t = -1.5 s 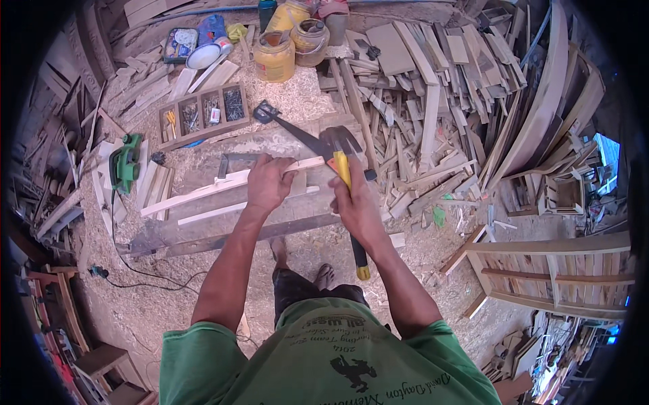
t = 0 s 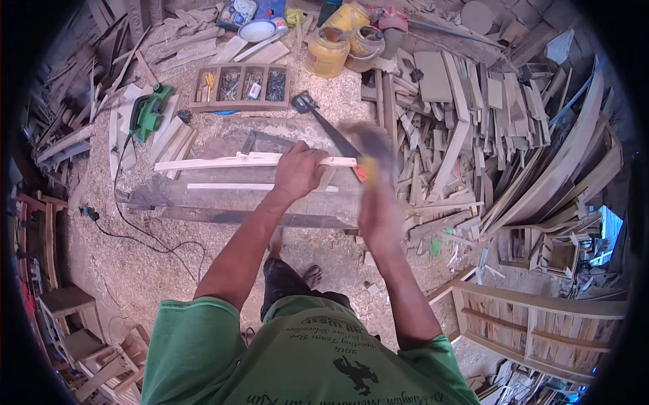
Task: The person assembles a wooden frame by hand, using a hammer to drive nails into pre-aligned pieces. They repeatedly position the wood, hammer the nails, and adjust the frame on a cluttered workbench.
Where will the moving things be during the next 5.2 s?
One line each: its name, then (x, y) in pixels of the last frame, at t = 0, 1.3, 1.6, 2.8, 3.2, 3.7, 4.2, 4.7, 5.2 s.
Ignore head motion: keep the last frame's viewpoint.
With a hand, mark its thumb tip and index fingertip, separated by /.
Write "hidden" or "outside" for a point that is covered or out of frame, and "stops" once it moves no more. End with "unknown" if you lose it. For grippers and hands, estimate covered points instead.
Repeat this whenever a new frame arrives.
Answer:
claw hammer with yellow and black handle: (372, 182) (357, 187) (369, 190) (354, 218) (354, 208) (344, 193) (345, 187) (332, 172) (346, 184)
small metal nail: hidden hidden hidden hidden (267, 76) (296, 145) (313, 161) (312, 160) hidden
left hand: (323, 167)/(325, 157) (310, 169)/(310, 157) (309, 175)/(309, 164) (278, 94)/(278, 91) (269, 80)/(274, 77) (297, 147)/(296, 143) (310, 165)/(314, 162) (313, 165)/(315, 161) (315, 168)/(315, 160)
right hand: (371, 193)/(382, 163) (359, 202)/(370, 173) (365, 204)/(375, 173) (347, 230)/(353, 214) (348, 220)/(352, 210) (343, 214)/(353, 190) (342, 207)/(355, 179) (340, 199)/(344, 164) (345, 203)/(357, 171)

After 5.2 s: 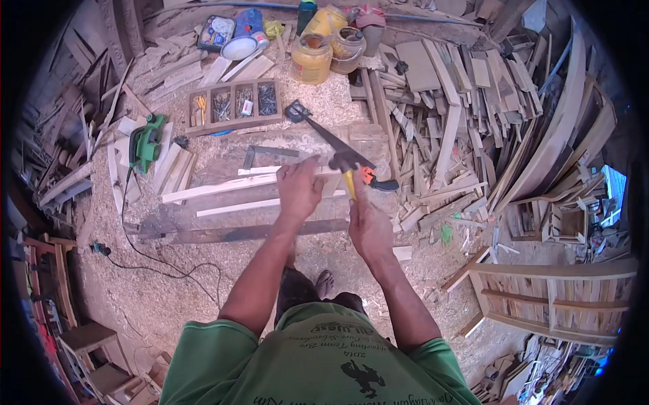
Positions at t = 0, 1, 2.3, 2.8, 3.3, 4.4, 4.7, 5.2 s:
claw hammer with yellow and black handle: (351, 186) (371, 166) (353, 192) (360, 190) (378, 205) (362, 180) (354, 177) (346, 172)
wooden frame with two long rails: (256, 191) (255, 197) (254, 197) (257, 198) (250, 193) (284, 179) stops
short thin wooden stick: (266, 170) (266, 170) (266, 170) (266, 170) (266, 170) (266, 170) (266, 170) (282, 173)
left hand: (319, 175)/(318, 167) (320, 184)/(312, 175) (316, 186)/(310, 152) (319, 185)/(311, 153) (314, 173)/(309, 160) (250, 213)/(252, 224) (271, 197)/(274, 211) (276, 178)/(282, 190)
right hand: (353, 205)/(360, 172) (366, 195)/(383, 153) (353, 208)/(361, 175) (358, 212)/(367, 180) (372, 218)/(386, 193) (365, 190)/(366, 175) (361, 179)/(361, 166) unknown

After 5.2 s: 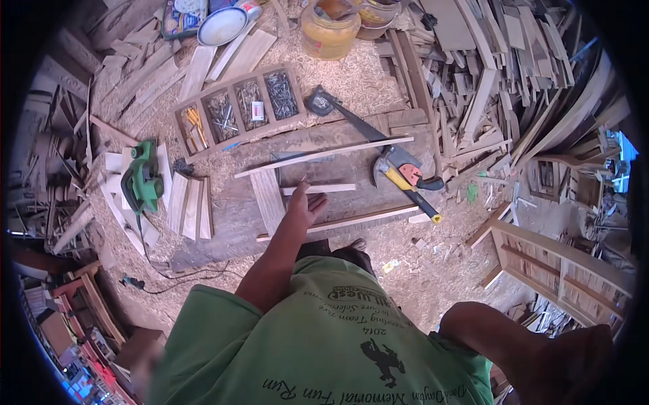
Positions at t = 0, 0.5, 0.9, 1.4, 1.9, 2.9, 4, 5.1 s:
short thin wooden stick: (319, 188) (317, 177) (314, 170) (302, 161) (298, 160) (303, 159) (317, 223) (325, 236)
yellow pencil: hidden hidden (353, 133) (330, 160) (328, 157) (306, 158) (350, 207) (321, 241)
left hand: (307, 180)/(315, 189) (323, 175)/(326, 176) (329, 167)/(332, 168) (319, 159)/(327, 162) (317, 161)/(324, 161) (319, 167)/(323, 163) (310, 228)/(312, 229) (299, 224)/(296, 219)

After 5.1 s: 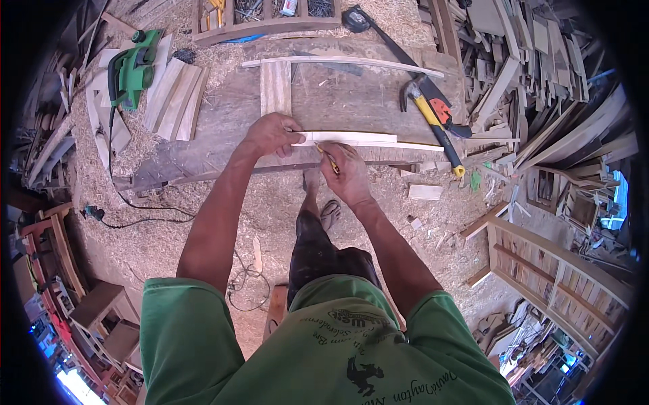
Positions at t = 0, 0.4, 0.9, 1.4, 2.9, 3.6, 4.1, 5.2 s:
wooden frame with two long rails: (335, 103) (335, 103) (335, 103) (335, 103) (335, 103) (364, 85) (370, 112) (378, 121)
short thin wooden stick: (345, 137) (344, 136) (345, 136) (160, 120) (125, 139) stops
yellow pencil: (330, 160) (330, 162) (330, 162) (368, 129) hidden hidden hidden hidden
short flat wooden slat: (163, 95) (163, 95) (163, 95) (163, 95) (342, 106) (374, 93) (367, 126) (350, 126)
left hand: (303, 140)/(300, 137) (304, 139)/(300, 135) (304, 139)/(302, 138) (188, 158)/(189, 158) (339, 115)/(309, 109) (308, 56)/(309, 43) (311, 107)/(307, 88) (342, 122)/(334, 104)
right hand: (323, 159)/(323, 145) (323, 158)/(320, 146) (322, 164)/(319, 152) (356, 129)/(352, 123) unknown

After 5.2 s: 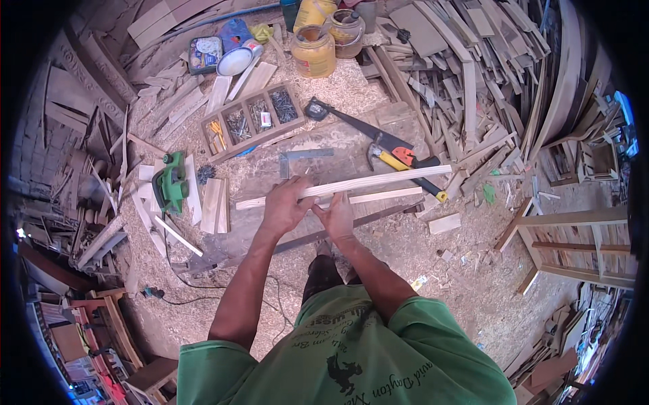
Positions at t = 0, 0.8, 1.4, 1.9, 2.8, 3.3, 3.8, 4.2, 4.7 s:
claw hammer with yellow and black handle: (400, 167) (396, 165) (395, 232) (348, 184) (355, 191) (355, 189) (350, 185) stops
small metal nail: hidden hidden hidden hidden hidden (273, 96) (255, 163) (300, 189) (301, 188)
left hand: (316, 200)/(309, 189) (305, 205)/(309, 190) (313, 197)/(310, 186) (312, 203)/(310, 191) (282, 111)/(282, 105) (277, 98)/(273, 103) (258, 167)/(257, 160) (301, 192)/(302, 189) (302, 190)/(303, 187)
right hand: (311, 205)/(331, 188) (404, 172)/(403, 158) (387, 240)/(392, 246) (335, 188)/(342, 193) (341, 198)/(347, 197) (341, 194)/(346, 195) (338, 184)/(344, 185) stops

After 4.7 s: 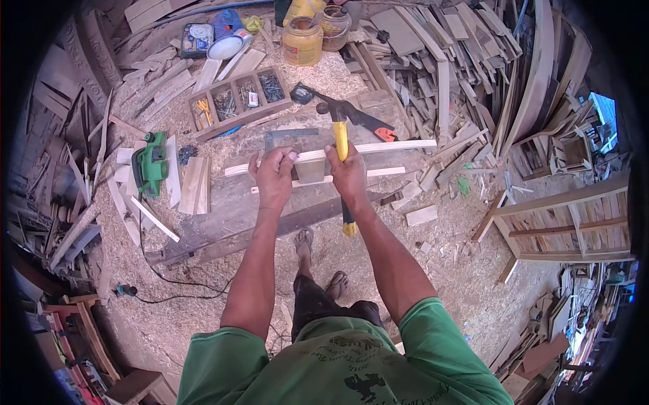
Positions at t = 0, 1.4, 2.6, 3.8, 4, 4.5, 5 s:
claw hammer with yellow and black handle: (342, 147) (355, 174) (339, 157) (338, 158) (340, 159) (344, 167) (350, 176)
left hand: (294, 156)/(293, 155) (299, 156)/(300, 152) (286, 163)/(295, 150) (285, 166)/(294, 152) (286, 166)/(294, 152) (296, 168)/(295, 155) (298, 169)/(295, 158)
right hand: (328, 148)/(333, 153) (338, 175)/(345, 165) (321, 159)/(326, 141) stops

